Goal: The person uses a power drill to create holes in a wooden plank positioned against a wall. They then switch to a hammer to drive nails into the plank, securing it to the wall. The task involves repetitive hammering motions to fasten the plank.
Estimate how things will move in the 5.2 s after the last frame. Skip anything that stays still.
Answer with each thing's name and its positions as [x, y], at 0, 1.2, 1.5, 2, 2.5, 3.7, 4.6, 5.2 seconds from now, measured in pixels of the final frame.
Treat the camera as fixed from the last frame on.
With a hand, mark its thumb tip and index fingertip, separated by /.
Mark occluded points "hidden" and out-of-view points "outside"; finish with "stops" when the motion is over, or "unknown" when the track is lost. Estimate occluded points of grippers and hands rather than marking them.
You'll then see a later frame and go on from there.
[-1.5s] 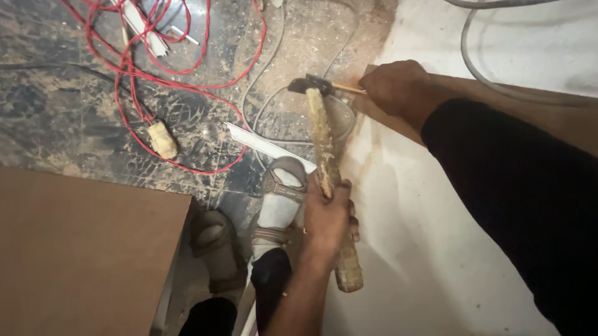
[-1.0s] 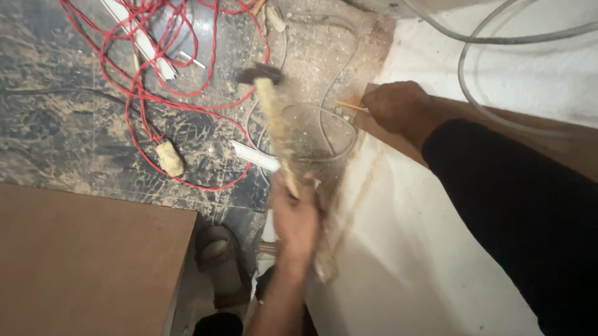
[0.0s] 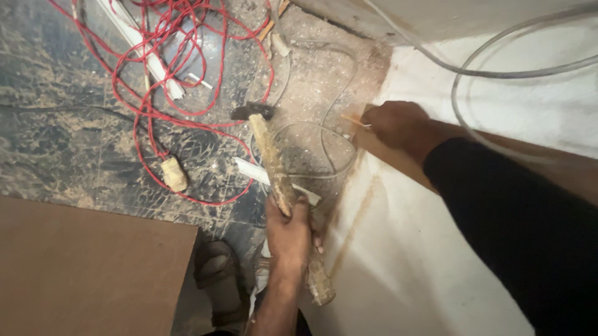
wooden-handled hammer: [283, 194] [314, 200] [320, 210] [329, 211] [316, 208] [308, 199] [325, 204] [339, 209]
thin wooden peg: [356, 121] [351, 127] [353, 128] [357, 131] [345, 128] [347, 129] [349, 130] [355, 132]
left hand: [303, 199]/[294, 198] [332, 215]/[329, 219] [335, 216]/[331, 218] [344, 220]/[338, 222] [331, 215]/[329, 217] [333, 213]/[326, 210] [338, 213]/[332, 211] [351, 214]/[338, 208]
right hand: [372, 128]/[366, 123] [370, 132]/[363, 128] [371, 131]/[360, 127] [372, 131]/[366, 129] [342, 136]/[348, 129] [356, 137]/[352, 133] [349, 135]/[349, 135] [354, 136]/[355, 135]

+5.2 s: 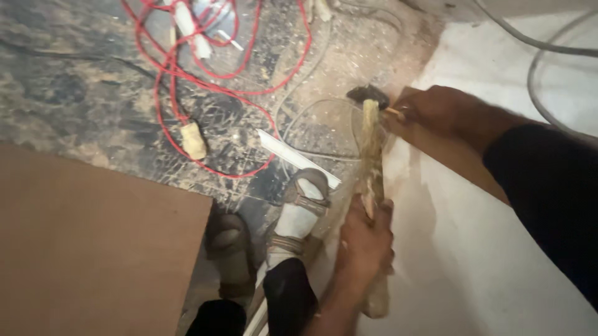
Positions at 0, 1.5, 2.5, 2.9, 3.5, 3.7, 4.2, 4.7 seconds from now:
wooden-handled hammer: [374, 194] [350, 185] [360, 184] [357, 191] [343, 181] [362, 197] [336, 184] [372, 194]
left hand: [389, 201]/[371, 193] [371, 194]/[358, 192] [378, 193]/[370, 192] [371, 204]/[364, 208] [373, 193]/[369, 194] [377, 204]/[367, 206] [365, 195]/[363, 201] [368, 193]/[362, 197]

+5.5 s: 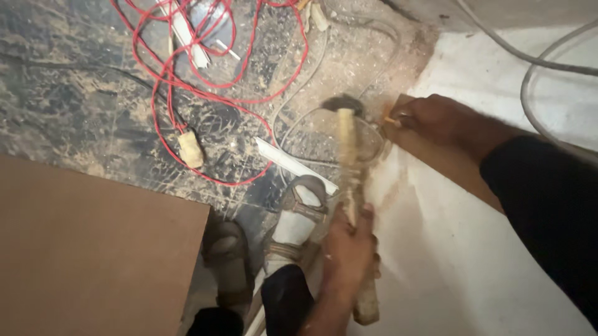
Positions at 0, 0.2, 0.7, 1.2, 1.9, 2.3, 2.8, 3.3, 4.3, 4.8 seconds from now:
wooden-handled hammer: [354, 201] [354, 222] [340, 179] [337, 195] [350, 237] [349, 227] [366, 206] [357, 204] [376, 198] [359, 177]
thin wooden peg: [392, 121] [402, 124] [402, 124] [402, 124] [402, 124] [397, 128] [393, 122] [401, 126] [407, 123] [401, 125]
left hand: [371, 210]/[352, 202] [363, 242]/[346, 229] [341, 198]/[326, 188] [351, 209]/[340, 203] [350, 264]/[337, 234] [360, 247]/[336, 224] [380, 228]/[373, 223] [373, 220]/[366, 216] [389, 211]/[381, 205] [373, 181]/[366, 179]
right hand: [399, 123]/[395, 119] [400, 100]/[397, 105] unknown

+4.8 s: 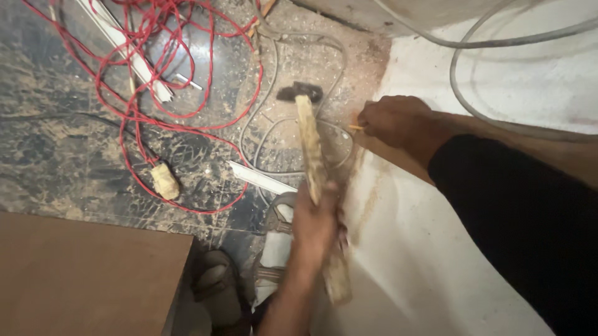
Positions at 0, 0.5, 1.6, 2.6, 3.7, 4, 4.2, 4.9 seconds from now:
wooden-handled hammer: [319, 185] [331, 205] [323, 220] [320, 229] [338, 210] [302, 200] [322, 208] [328, 207]
left hand: [331, 187]/[327, 186] [346, 217]/[340, 210] [340, 218]/[335, 216] [333, 239]/[329, 240] [339, 215]/[325, 210] [330, 210]/[316, 203] [334, 212]/[328, 208] [340, 210]/[330, 203]
right hand: [365, 132]/[361, 127] [368, 129]/[363, 126] [365, 133]/[360, 127] [344, 138]/[356, 131] [358, 132]/[365, 130] [360, 136]/[367, 130] [366, 134]/[372, 135] [358, 136]/[365, 132]

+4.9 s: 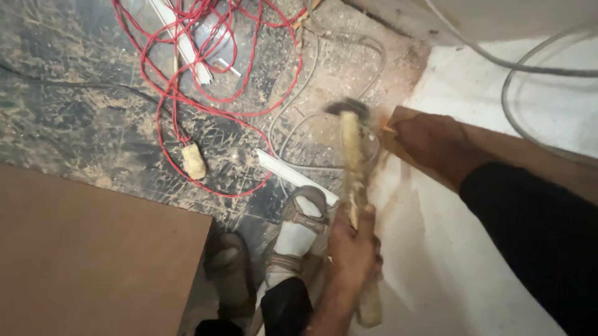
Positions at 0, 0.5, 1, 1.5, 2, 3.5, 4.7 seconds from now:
wooden-handled hammer: [358, 203] [367, 210] [361, 206] [359, 205] [356, 206] [366, 233] [311, 208]
thin wooden peg: [389, 130] [385, 128] [388, 130] [387, 128] [388, 131] [267, 216] [267, 216]
left hand: [371, 207]/[359, 200] [372, 209]/[363, 208] [374, 214]/[355, 209] [378, 214]/[372, 220] [371, 216]/[350, 207] [372, 249]/[357, 245] [322, 223]/[316, 217]
right hand: [391, 139]/[397, 136] [397, 137]/[399, 135] [394, 138]/[395, 134] [396, 137]/[400, 134] [393, 138]/[396, 133] [401, 106]/[395, 109] [359, 294]/[346, 285]

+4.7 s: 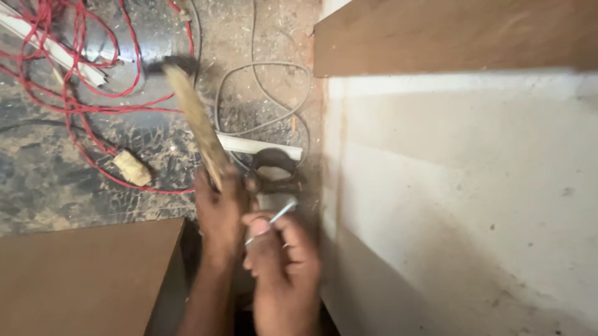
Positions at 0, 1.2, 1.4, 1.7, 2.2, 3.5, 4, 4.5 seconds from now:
wooden-handled hammer: [213, 157] [309, 158] [283, 143] [271, 160] [272, 161] [281, 142] [283, 142] [234, 139]
silver metal nail: [273, 220] [176, 1] [255, 25] [293, 50] [293, 49] [285, 50] [296, 52] [295, 55]
left hand: [227, 168]/[230, 166] [315, 137]/[315, 141] [293, 147]/[288, 150] [279, 173]/[263, 167] [286, 175]/[277, 171] [287, 153]/[287, 158] [293, 156]/[290, 159] [253, 150]/[263, 154]
right hand: [257, 217]/[246, 214] [186, 18]/[189, 29] [262, 32]/[273, 35] [292, 44]/[300, 49] [294, 42]/[294, 45] [290, 55]/[294, 51] [301, 55]/[304, 56] [305, 37]/[305, 30]

